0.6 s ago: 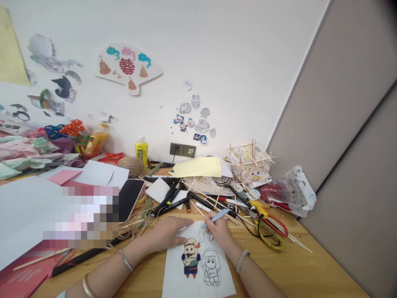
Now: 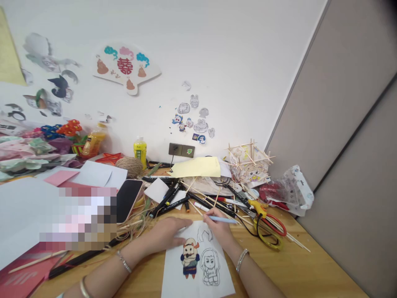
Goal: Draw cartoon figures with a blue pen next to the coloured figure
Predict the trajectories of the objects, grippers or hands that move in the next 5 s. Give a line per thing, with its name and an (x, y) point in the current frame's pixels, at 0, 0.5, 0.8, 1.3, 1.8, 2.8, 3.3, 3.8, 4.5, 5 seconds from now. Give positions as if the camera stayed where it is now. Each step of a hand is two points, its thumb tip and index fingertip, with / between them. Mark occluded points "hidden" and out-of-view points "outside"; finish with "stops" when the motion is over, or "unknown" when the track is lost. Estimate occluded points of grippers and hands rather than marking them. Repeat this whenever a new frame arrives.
left hand: (184, 243)/(192, 224) (186, 248)/(193, 228) stops
right hand: (205, 215)/(206, 220) (203, 220)/(207, 227) (205, 219)/(208, 226) (206, 218)/(210, 225) (208, 218)/(213, 224) (212, 221)/(217, 223) (212, 221)/(217, 223) (201, 223)/(205, 230) stops

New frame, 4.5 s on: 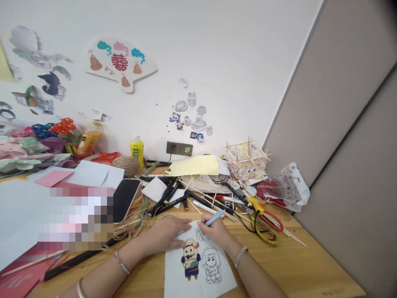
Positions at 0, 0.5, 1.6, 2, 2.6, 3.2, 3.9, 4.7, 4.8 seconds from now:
right hand: (199, 223)/(203, 230) (199, 222)/(202, 228) (204, 216)/(206, 222) (207, 214)/(211, 221) (204, 214)/(202, 214) (204, 216)/(210, 225) stops

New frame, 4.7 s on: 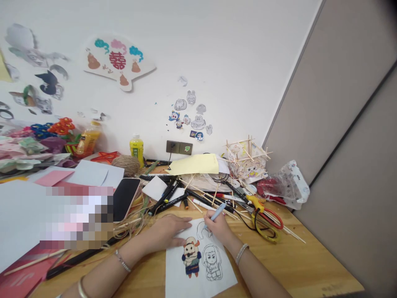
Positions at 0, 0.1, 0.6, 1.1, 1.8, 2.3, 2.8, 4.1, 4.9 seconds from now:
light blue pen: (216, 214) (217, 214) (216, 213) (224, 210) (216, 212) (216, 212) (215, 213) (217, 211) (217, 210)
right hand: (205, 217)/(210, 225) (205, 218)/(210, 225) (206, 218)/(212, 223) (209, 209)/(213, 217) (203, 214)/(207, 221) (203, 213)/(207, 220) (204, 212)/(208, 220) (206, 211)/(210, 219) (207, 211)/(213, 217)

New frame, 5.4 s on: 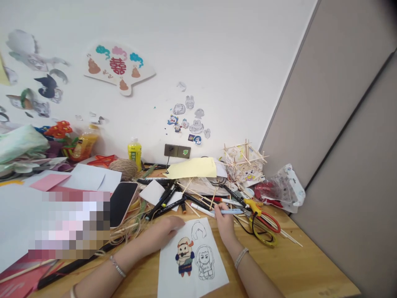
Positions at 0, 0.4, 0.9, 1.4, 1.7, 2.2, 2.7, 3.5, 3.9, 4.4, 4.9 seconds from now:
light blue pen: (228, 212) (223, 217) (221, 216) (212, 219) (211, 221) (211, 222) (213, 219) (212, 218) (212, 219) (235, 208) (227, 216)
white paper with cartoon figures: (192, 258) (187, 255) (190, 258) (190, 258) (191, 258) (191, 258) (191, 258) (191, 258) (191, 258) (189, 255) (190, 238)
left hand: (177, 231)/(184, 233) (175, 223)/(182, 225) (180, 244)/(186, 229) (180, 242)/(186, 229) (180, 241)/(186, 228) (180, 242)/(186, 227) (180, 242)/(187, 227) (179, 242)/(187, 227) (179, 242)/(187, 227) (170, 224)/(178, 215) (173, 212)/(178, 210)
right hand: (216, 206)/(217, 214) (214, 205)/(213, 206) (203, 214)/(206, 219) (199, 223)/(204, 231) (199, 224)/(204, 233) (199, 225)/(204, 233) (200, 224)/(206, 231) (202, 225)/(208, 230) (203, 224)/(209, 229) (222, 203)/(225, 213) (217, 203)/(215, 202)

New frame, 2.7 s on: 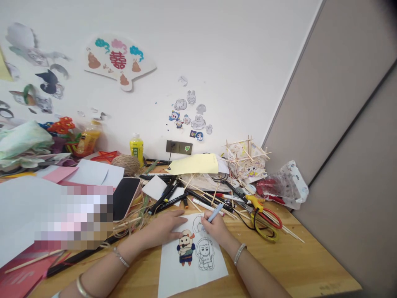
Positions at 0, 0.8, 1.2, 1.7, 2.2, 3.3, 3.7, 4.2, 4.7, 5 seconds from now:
light blue pen: (214, 214) (213, 214) (214, 214) (237, 204) (229, 211) (218, 216) (223, 213) (209, 216) stops
white paper with cartoon figures: (192, 252) (192, 252) (192, 252) (191, 248) (192, 233) (193, 236) (195, 251) (196, 254) stops
left hand: (182, 235)/(188, 222) (181, 236)/(188, 221) (181, 236)/(188, 222) (172, 219)/(180, 209) (175, 207)/(180, 205) (181, 222)/(181, 222) (182, 225)/(182, 229) (181, 228)/(185, 225) unknown
right hand: (202, 219)/(207, 226) (204, 219)/(209, 224) (205, 219)/(210, 224) (224, 198)/(226, 208) (219, 198)/(216, 198) (209, 209)/(207, 204) (206, 207)/(205, 211) (196, 218)/(201, 224) stops

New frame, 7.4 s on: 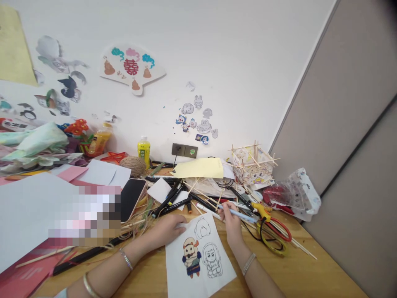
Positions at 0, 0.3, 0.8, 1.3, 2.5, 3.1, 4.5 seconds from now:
light blue pen: (239, 215) (229, 218) (228, 222) (223, 219) (217, 220) stops
right hand: (225, 202)/(223, 208) (217, 207)/(214, 209) (212, 211)/(209, 216) (208, 215)/(206, 217) (205, 220)/(209, 229) stops

